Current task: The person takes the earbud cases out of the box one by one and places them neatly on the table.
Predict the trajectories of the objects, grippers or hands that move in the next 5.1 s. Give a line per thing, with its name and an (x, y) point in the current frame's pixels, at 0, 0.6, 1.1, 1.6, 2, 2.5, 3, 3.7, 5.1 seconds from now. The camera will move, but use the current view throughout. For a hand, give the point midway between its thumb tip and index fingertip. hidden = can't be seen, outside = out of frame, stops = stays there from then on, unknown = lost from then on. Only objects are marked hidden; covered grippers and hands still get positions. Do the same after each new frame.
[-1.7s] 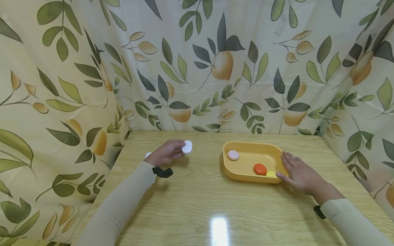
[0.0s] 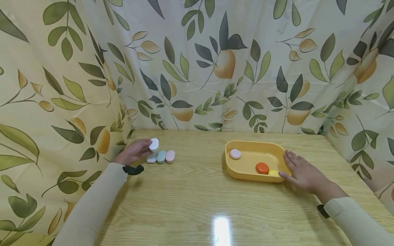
white oval earbud case: (154, 144) (146, 148) (143, 152) (141, 155) stops
left hand: (160, 142) (153, 146) (148, 149) (147, 151) (148, 152) (148, 153) (148, 152) (146, 144) (183, 142)

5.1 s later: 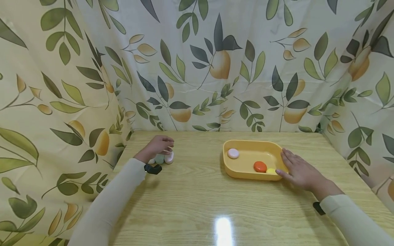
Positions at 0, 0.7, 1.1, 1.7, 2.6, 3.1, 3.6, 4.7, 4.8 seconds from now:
round pink earbud case: (233, 153) (233, 153) (233, 153) (233, 153) (233, 153) (233, 153) (233, 153) (240, 156) (241, 157)
left hand: (181, 142) (192, 141) (199, 140) (213, 137) (237, 142) (246, 145) (251, 146) (252, 151) (252, 152)

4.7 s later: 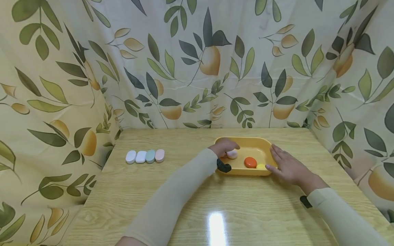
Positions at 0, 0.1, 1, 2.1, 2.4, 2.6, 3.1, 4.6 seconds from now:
round pink earbud case: (231, 153) (232, 154) (237, 157) (240, 154) (240, 152) (240, 150) (239, 151) (219, 152)
left hand: (243, 147) (243, 148) (243, 157) (248, 152) (247, 150) (247, 150) (247, 149) (226, 150)

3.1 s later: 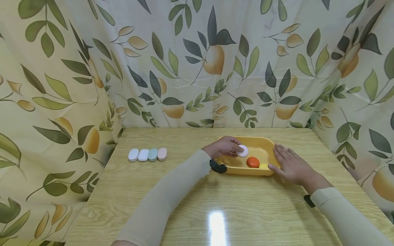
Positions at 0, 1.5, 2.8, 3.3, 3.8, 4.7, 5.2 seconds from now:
round pink earbud case: (242, 150) (222, 152) (189, 163) (178, 166) (169, 167) (163, 166) (161, 166)
left hand: (250, 149) (229, 149) (196, 161) (185, 163) (176, 164) (170, 163) (169, 163)

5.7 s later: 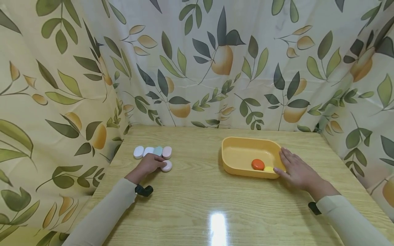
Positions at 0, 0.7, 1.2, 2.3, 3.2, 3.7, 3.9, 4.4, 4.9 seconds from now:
left hand: (173, 163) (173, 163) (172, 162) (168, 162) (190, 149) (208, 147) (217, 145) (236, 145) (250, 149)

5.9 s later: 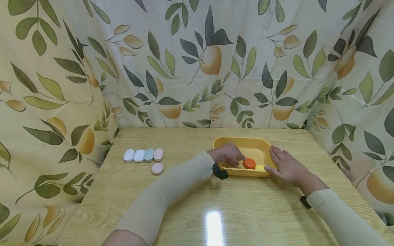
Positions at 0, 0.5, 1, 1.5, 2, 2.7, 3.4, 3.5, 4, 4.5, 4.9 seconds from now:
round orange earbud case: (249, 163) (250, 164) (251, 164) (251, 164) (251, 162) (250, 157) (241, 154) (239, 154) (231, 153) (224, 153) (216, 153)
left hand: (252, 159) (255, 161) (256, 163) (258, 164) (257, 158) (257, 156) (248, 152) (246, 151) (238, 150) (230, 150) (224, 150)

